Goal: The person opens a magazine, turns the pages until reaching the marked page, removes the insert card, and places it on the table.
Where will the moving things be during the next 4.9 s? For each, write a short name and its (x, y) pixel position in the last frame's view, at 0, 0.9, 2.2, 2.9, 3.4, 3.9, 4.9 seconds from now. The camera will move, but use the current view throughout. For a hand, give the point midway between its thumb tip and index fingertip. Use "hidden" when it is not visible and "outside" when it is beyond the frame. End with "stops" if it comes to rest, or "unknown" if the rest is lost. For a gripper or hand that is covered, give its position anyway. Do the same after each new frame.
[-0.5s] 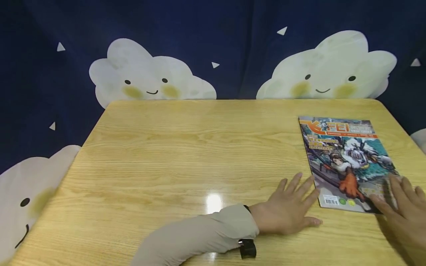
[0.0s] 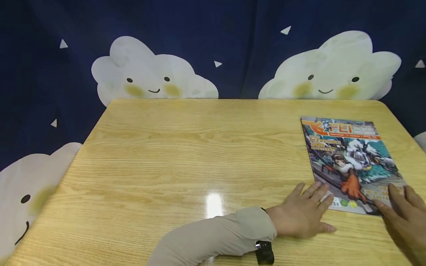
illustrated magazine: (354, 162) (355, 161) (287, 161) stops
left hand: (338, 212) (338, 214) (263, 215) (264, 216) (265, 177) (268, 131) (267, 130)
right hand: (387, 189) (387, 189) (316, 201) (317, 207) (324, 178) (305, 136) (301, 127)

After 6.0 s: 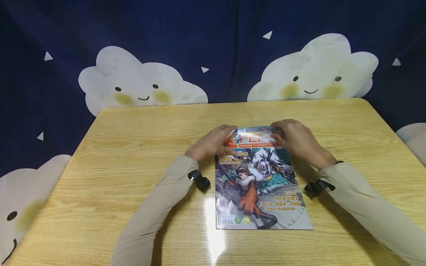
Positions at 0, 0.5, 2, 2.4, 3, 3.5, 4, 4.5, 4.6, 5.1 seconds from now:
illustrated magazine: (258, 174) (257, 172) (253, 177) (241, 181) (222, 178) stops
left hand: (239, 140) (244, 135) (230, 149) (223, 152) (221, 157) (219, 157) (220, 157) (220, 158) (220, 158) (224, 147)
right hand: (273, 130) (277, 120) (274, 137) (274, 136) (275, 136) (274, 136) (274, 138) (275, 138) (275, 138) (278, 128)

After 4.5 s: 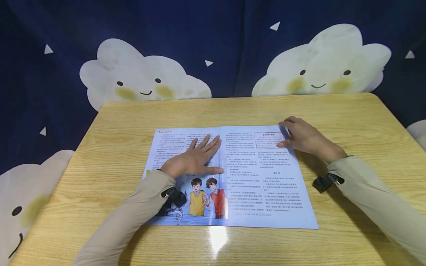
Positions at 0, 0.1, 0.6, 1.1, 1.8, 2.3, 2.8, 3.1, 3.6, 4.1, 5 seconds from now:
left hand: (224, 155) (224, 155) (229, 144) (237, 131) (240, 129) (242, 128) (239, 130) (238, 138) (240, 152) (236, 155) (226, 158)
right hand: (281, 135) (280, 135) (284, 125) (283, 125) (282, 124) (282, 119) (281, 124) (280, 133) stops

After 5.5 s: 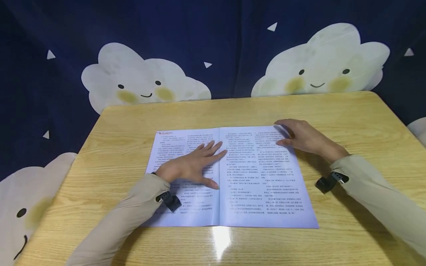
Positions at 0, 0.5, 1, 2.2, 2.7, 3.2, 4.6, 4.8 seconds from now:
left hand: (225, 169) (230, 173) (230, 171) (236, 157) (238, 144) (236, 143) (249, 161) (245, 164)

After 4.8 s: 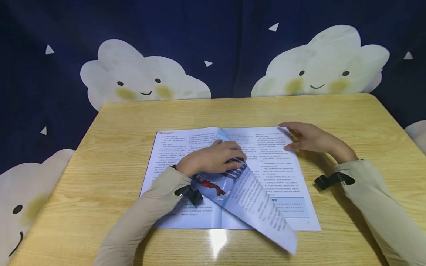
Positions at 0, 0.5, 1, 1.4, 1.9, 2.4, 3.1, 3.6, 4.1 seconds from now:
left hand: (244, 164) (238, 168) (231, 170) (221, 178) (223, 177) (234, 147) (236, 142) (236, 142) unknown

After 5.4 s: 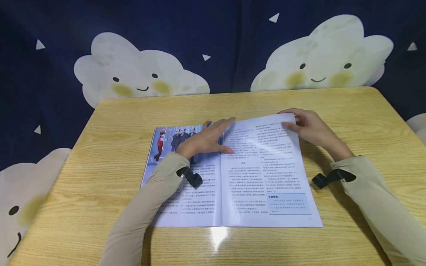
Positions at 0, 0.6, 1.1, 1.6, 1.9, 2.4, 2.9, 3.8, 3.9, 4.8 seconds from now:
left hand: (236, 134) (239, 132) (241, 132) (242, 135) (244, 137) (247, 145) (244, 153) (223, 158) (222, 159) (236, 147)
right hand: (281, 119) (294, 108) (282, 127) (283, 128) (283, 128) (283, 127) (283, 128) (283, 129) (283, 129) (285, 122)

